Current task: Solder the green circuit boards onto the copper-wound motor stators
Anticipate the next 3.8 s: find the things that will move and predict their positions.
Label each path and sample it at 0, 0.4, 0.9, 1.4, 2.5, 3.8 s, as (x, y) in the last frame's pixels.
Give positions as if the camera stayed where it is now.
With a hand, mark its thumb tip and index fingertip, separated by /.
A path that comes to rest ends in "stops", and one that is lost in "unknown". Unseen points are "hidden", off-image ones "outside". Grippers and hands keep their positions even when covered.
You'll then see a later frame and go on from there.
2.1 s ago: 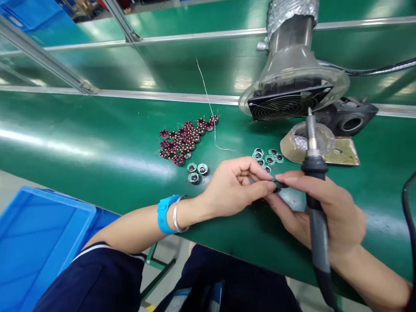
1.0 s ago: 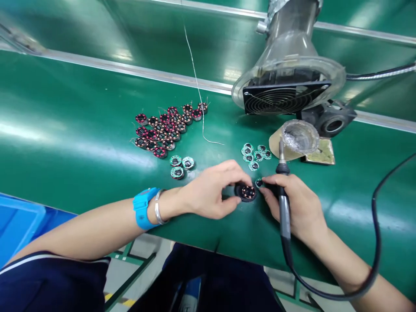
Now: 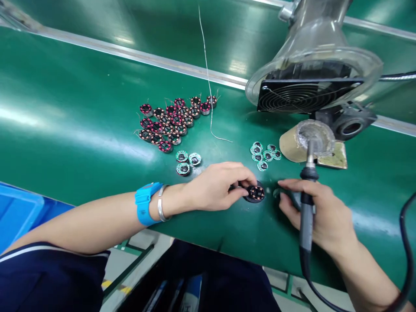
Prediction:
soldering iron: (307, 201) (298, 224) (306, 206) (281, 198) (338, 231) (318, 250)
round green circuit board: (277, 194) (266, 214) (264, 196) (254, 192) stops
left hand: (246, 190)/(256, 188) (246, 189)/(251, 192) (246, 190)/(252, 193) (247, 191)/(251, 192) (243, 189)/(248, 192) (243, 188)/(246, 192)
right hand: (280, 195)/(284, 186) (271, 217)/(278, 207) (266, 205)/(278, 196) (260, 199)/(256, 193) (308, 234)/(328, 207) (302, 246)/(304, 229)

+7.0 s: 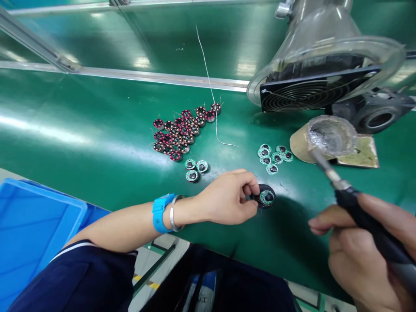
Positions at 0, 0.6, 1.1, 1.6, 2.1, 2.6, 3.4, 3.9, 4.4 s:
soldering iron: (367, 221) (303, 213) (301, 220) (338, 233) (333, 248) (320, 236) (301, 219) (323, 220) (305, 216)
copper-wound motor stator: (265, 199) (262, 199) (264, 198) (267, 197) (267, 198) (266, 197) (264, 196) (278, 202) (267, 200)
round green circuit board: (267, 198) (263, 198) (266, 197) (268, 195) (268, 196) (268, 196) (265, 195) (281, 201) (268, 199)
left hand: (253, 206)/(256, 198) (258, 201)/(260, 195) (260, 202)/(257, 203) (255, 201)/(255, 203) (253, 200)/(254, 203) (252, 200)/(255, 204) (254, 200)/(256, 203) (265, 202)/(269, 200) (259, 203)/(266, 196)
right hand: (336, 221)/(355, 193) (272, 202)/(276, 189) (275, 206)/(268, 198) (311, 225)/(328, 200) (325, 250)/(315, 229) unknown

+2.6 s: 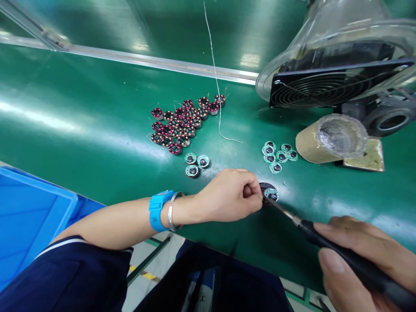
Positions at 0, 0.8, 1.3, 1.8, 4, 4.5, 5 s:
soldering iron: (326, 240) (307, 221) (330, 223) (310, 218) hidden hidden hidden
copper-wound motor stator: (270, 197) (268, 196) (283, 202) (270, 199) hidden hidden hidden
round green circuit board: (271, 195) (269, 195) (285, 201) (272, 199) hidden hidden hidden
stator with green board attached: (192, 171) (192, 171) (192, 171) (192, 171) hidden (203, 182) (204, 179)
left hand: (254, 199)/(257, 203) (256, 199)/(259, 202) (269, 202)/(272, 199) (262, 202)/(270, 195) (219, 203)/(216, 202) (210, 193)/(203, 161) (214, 202)/(199, 147)

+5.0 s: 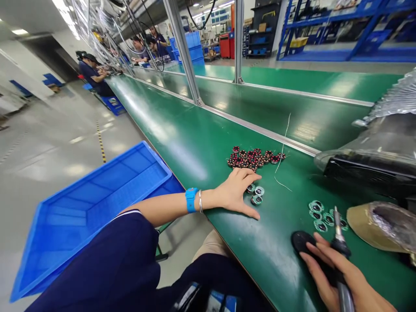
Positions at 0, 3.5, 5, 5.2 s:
left hand: (259, 220)/(261, 178) (293, 150)/(285, 148) (331, 229)/(344, 217) (328, 236)/(347, 224)
right hand: (306, 257)/(318, 234) outside unknown

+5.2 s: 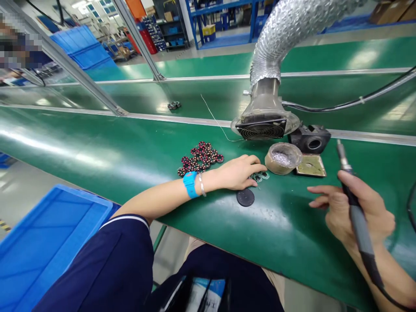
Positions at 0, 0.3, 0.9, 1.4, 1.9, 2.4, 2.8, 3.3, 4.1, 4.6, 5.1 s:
soldering iron: hidden (305, 213) (268, 204) (270, 201) (271, 201) (262, 198) (263, 198) (264, 199) (279, 203) (287, 193) (266, 197)
copper-wound motor stator: hidden (232, 169) (230, 181) (236, 185) (246, 196) (246, 195) (246, 196) (247, 197) (247, 197) (247, 197) (241, 193)
round green circuit board: hidden (237, 181) (237, 181) (236, 180) (236, 179) (235, 179) hidden hidden (249, 189) (258, 190) (242, 193)
left hand: (256, 183)/(265, 169) (229, 179)/(238, 165) (237, 191)/(233, 175) (239, 193)/(240, 184) (245, 205)/(250, 193) (230, 181)/(232, 188) (237, 189)/(240, 193) (233, 180)/(238, 185) (253, 195)/(246, 189) (251, 207)/(250, 195) (241, 199)/(242, 191)

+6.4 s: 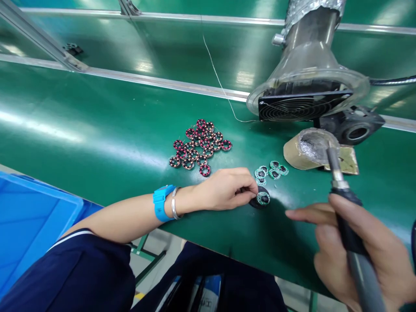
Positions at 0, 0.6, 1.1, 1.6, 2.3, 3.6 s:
soldering iron: (352, 238) (317, 251) (314, 249) (343, 240) (293, 215) (330, 234)
right hand: (315, 223)/(334, 198) (303, 247)/(296, 233) (305, 247)/(297, 232) (325, 239)/(328, 214) (269, 201)/(269, 197) (324, 234)/(317, 218)

